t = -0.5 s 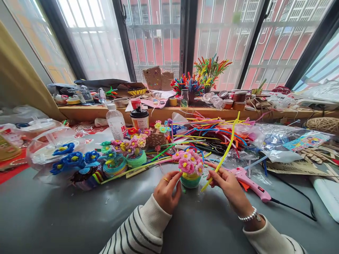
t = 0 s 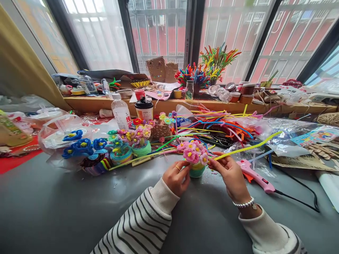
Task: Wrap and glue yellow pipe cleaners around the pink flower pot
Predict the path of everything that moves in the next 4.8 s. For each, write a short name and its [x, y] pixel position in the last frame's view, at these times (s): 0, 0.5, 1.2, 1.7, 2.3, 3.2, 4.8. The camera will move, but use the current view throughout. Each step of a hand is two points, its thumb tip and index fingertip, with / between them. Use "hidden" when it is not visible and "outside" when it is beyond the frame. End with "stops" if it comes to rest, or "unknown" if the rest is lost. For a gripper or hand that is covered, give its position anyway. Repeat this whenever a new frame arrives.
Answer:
yellow pipe cleaner: [246, 148] [264, 163] [249, 139] [243, 145] [250, 147] [253, 161] [134, 172]
small pot of pink pipe-cleaner flowers: [195, 158] [197, 158] [198, 156] [197, 155] [198, 155] [197, 156] [202, 155]
left hand: [187, 172]/[194, 166] [194, 180]/[197, 164] [192, 171]/[198, 164] [197, 171]/[197, 163] [196, 172]/[198, 164] [194, 173]/[197, 164] [142, 158]/[131, 170]
right hand: [212, 159]/[214, 152] [215, 164]/[218, 157] [208, 157]/[211, 150] [211, 156]/[214, 149] [218, 154]/[220, 152] [233, 161]/[235, 160] [255, 192]/[255, 186]

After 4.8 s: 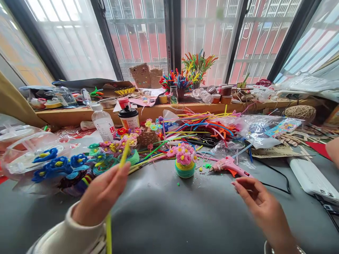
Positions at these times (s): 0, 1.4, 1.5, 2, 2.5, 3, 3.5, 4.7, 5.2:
yellow pipe cleaner: [115, 187] [184, 135] [183, 135] [182, 134] [183, 135] [182, 135] [183, 135] [185, 136] [182, 139]
small pot of pink pipe-cleaner flowers: [185, 160] [186, 155] [186, 154] [185, 154] [184, 153] [184, 154] [184, 154] [184, 154] [182, 151]
pink hot glue gun: [230, 166] [232, 157] [229, 157] [214, 157] [214, 155] [214, 154] [217, 152] [215, 149] [216, 149]
left hand: [123, 171]/[113, 186] [193, 152]/[183, 145] [192, 152]/[182, 144] [192, 152]/[181, 145] [193, 151]/[182, 145] [193, 152]/[182, 145] [193, 152]/[182, 145] [193, 152]/[183, 146] [194, 161]/[182, 149]
right hand: [236, 187]/[237, 182] [229, 163]/[237, 159] [225, 162]/[235, 157] [211, 164]/[220, 155] [213, 162]/[219, 155] [213, 162]/[220, 154] [216, 158]/[224, 151] [216, 155]/[223, 148] [216, 155]/[222, 148]

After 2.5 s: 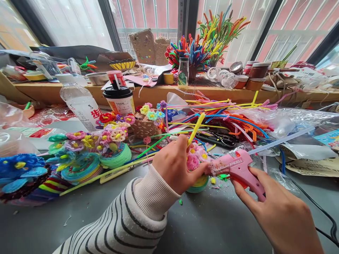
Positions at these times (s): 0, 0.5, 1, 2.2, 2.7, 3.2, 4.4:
yellow pipe cleaner: [194, 133] [194, 133] [195, 134] [198, 134] [194, 144] [166, 161] [167, 147]
pink hot glue gun: [239, 169] [242, 167] [246, 165] [246, 160] [248, 161] [245, 159] [243, 160]
left hand: [209, 163]/[191, 148] [209, 163]/[191, 148] [209, 164]/[191, 149] [209, 164]/[193, 150] [214, 187]/[194, 164] [200, 192]/[175, 168] [189, 186]/[180, 152]
right hand: [239, 182]/[249, 169] [242, 182]/[251, 168] [249, 179]/[258, 165] [251, 175]/[258, 160] [251, 175]/[257, 161] [248, 174]/[256, 161] [242, 173]/[252, 160]

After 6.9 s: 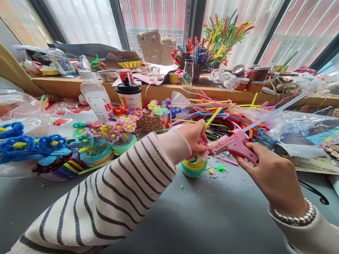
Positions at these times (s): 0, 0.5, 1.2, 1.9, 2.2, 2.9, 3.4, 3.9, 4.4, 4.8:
yellow pipe cleaner: [211, 120] [211, 120] [211, 120] [212, 119] [209, 118] [137, 160] [267, 210] [275, 173] [266, 157] [263, 148]
small pot of pink pipe-cleaner flowers: [194, 159] [194, 160] [193, 161] [194, 160] [193, 155] stops
pink hot glue gun: [236, 144] [235, 143] [237, 143] [250, 143] [270, 159] [256, 165] [242, 172] stops
left hand: [208, 151]/[203, 137] [207, 149]/[206, 135] [206, 150]/[203, 136] [207, 151]/[205, 137] [217, 133]/[207, 134] [98, 96]/[116, 127] [216, 195]/[227, 200] [179, 171]/[183, 170] [182, 166]/[184, 170] [185, 166]/[186, 168]
right hand: [236, 155]/[243, 144] [235, 153]/[242, 143] [238, 154]/[245, 145] [245, 153]/[259, 142] [267, 166]/[275, 169] unknown

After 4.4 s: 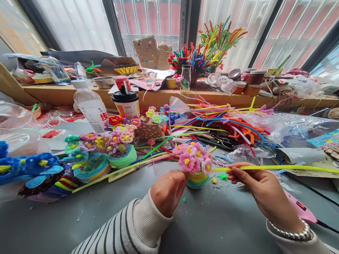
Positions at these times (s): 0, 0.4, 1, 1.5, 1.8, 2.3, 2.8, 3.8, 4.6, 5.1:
yellow pipe cleaner: [273, 167] [269, 158] [239, 126] [234, 127] [233, 129] [231, 127] [226, 132] [248, 136] [286, 158] [263, 154]
small pot of pink pipe-cleaner flowers: [195, 164] [195, 165] [195, 166] [195, 167] [195, 167] [195, 167] [194, 166] [194, 167] [194, 170] [197, 172]
left hand: [185, 179]/[188, 184] [187, 178]/[190, 181] [187, 179]/[192, 181] [187, 179]/[192, 181] [187, 179]/[193, 182] [193, 186]/[199, 184] [198, 185]/[200, 186] [193, 192]/[192, 186] [189, 192]/[193, 157] [188, 187]/[182, 170]
right hand: [234, 171]/[230, 167] [229, 167]/[225, 166] [211, 154]/[209, 155] [208, 154]/[207, 152] [204, 155]/[204, 154] [202, 153]/[202, 153] [207, 160]/[205, 151] [204, 160]/[202, 155] [205, 173]/[207, 169] [209, 176]/[210, 171]

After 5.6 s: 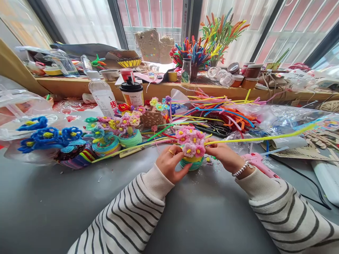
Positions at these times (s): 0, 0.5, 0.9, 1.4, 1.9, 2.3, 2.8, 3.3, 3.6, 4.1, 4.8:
yellow pipe cleaner: [262, 138] [245, 135] [227, 131] [242, 123] [254, 139] [246, 133] [238, 136] [242, 138] [239, 135] [238, 132] [235, 134]
left hand: [189, 164]/[187, 157] [191, 164]/[187, 157] [191, 164]/[187, 157] [193, 167]/[179, 145] [182, 163]/[182, 136] [194, 156]/[185, 131] [189, 155]/[185, 132] [175, 154]/[169, 147] [182, 166]/[186, 161] [187, 169]/[192, 163] [192, 166]/[194, 159]
right hand: [200, 150]/[200, 147] [199, 150]/[197, 147] [202, 145]/[201, 146] [202, 145]/[202, 144] [200, 151]/[202, 153] [199, 149]/[198, 151] [196, 150]/[195, 150] [195, 152]/[193, 149] [195, 153]/[191, 148] [194, 154]/[188, 144] [195, 154]/[189, 146]

